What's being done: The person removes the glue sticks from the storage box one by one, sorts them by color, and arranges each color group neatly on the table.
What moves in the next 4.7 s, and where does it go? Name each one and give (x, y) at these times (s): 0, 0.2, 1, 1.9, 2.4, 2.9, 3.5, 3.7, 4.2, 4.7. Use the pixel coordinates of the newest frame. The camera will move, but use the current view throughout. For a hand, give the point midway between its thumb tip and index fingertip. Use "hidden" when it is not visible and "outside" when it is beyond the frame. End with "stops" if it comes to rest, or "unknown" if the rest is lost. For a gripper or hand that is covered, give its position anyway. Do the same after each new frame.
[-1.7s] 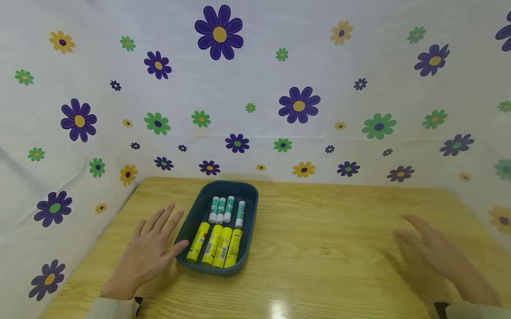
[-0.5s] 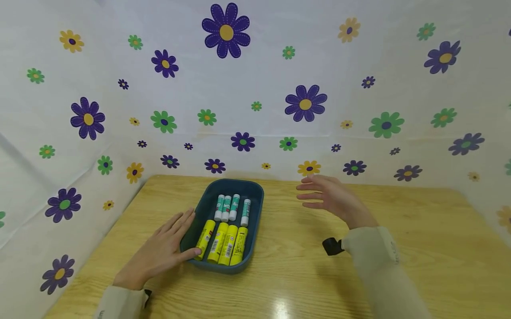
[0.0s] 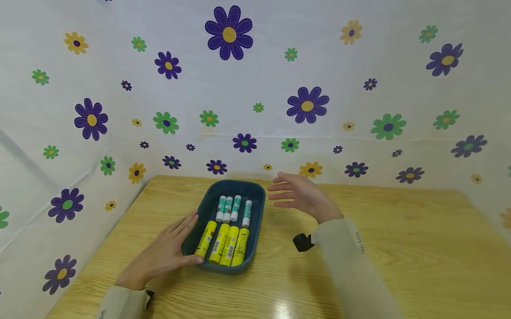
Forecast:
green and white glue stick: (236, 208) (236, 208) (236, 208) (236, 208) (226, 208) (224, 210) (221, 209) (222, 210) (227, 201) (239, 181)
right hand: (276, 178) (267, 177) (246, 180) (235, 187) (231, 190) (231, 192) (229, 200) (227, 200) (231, 194) (244, 173)

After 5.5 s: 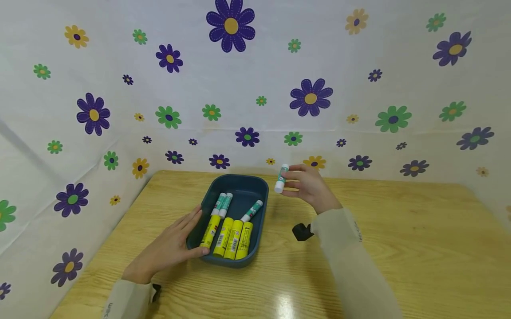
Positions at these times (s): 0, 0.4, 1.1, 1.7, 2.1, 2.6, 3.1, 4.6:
green and white glue stick: (282, 179) (294, 186) (302, 202) (310, 210) (309, 211) (309, 210) (309, 211) hidden
right hand: (285, 170) (297, 178) (303, 193) (310, 201) (310, 203) (311, 201) (311, 200) (261, 168)

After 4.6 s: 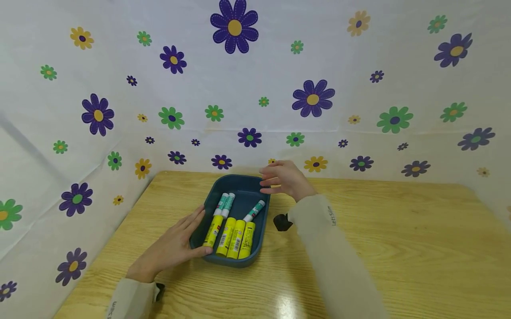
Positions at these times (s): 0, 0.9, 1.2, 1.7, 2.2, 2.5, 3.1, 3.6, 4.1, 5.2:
green and white glue stick: (228, 206) (228, 206) (228, 206) (225, 205) (225, 205) (225, 205) (228, 204) (224, 204) (228, 197) (269, 177)
right hand: (263, 168) (236, 186) (234, 189) (235, 190) (236, 192) (232, 193) (229, 195) (227, 197) (231, 189) (273, 169)

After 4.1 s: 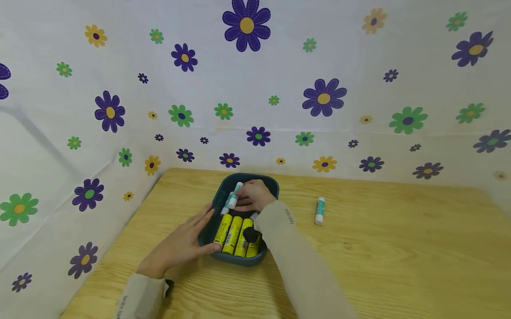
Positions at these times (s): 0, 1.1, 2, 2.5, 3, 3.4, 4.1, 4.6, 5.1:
green and white glue stick: (236, 196) (278, 177) (333, 190) (335, 205) (334, 210) (332, 211) (327, 211) stops
right hand: (239, 187) (282, 168) (335, 181) (336, 196) (334, 202) (332, 203) (331, 203) (333, 191) (306, 169)

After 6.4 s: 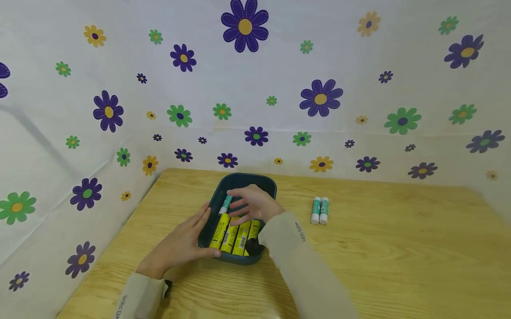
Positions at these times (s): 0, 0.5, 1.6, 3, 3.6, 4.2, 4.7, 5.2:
yellow glue stick: (231, 236) (231, 236) (214, 226) (259, 196) (286, 205) (307, 216) (318, 225) (326, 233)
right hand: (233, 192) (231, 197) (219, 213) (264, 183) (290, 191) (309, 202) (320, 209) (327, 218)

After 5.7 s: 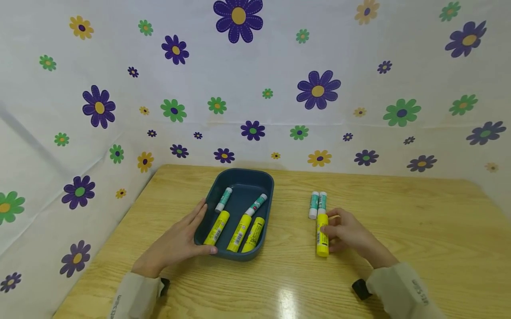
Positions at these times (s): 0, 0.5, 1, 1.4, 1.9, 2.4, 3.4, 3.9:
right hand: (322, 221) (318, 225) (319, 226) (318, 226) (325, 206) (305, 182) (247, 174) (228, 189)

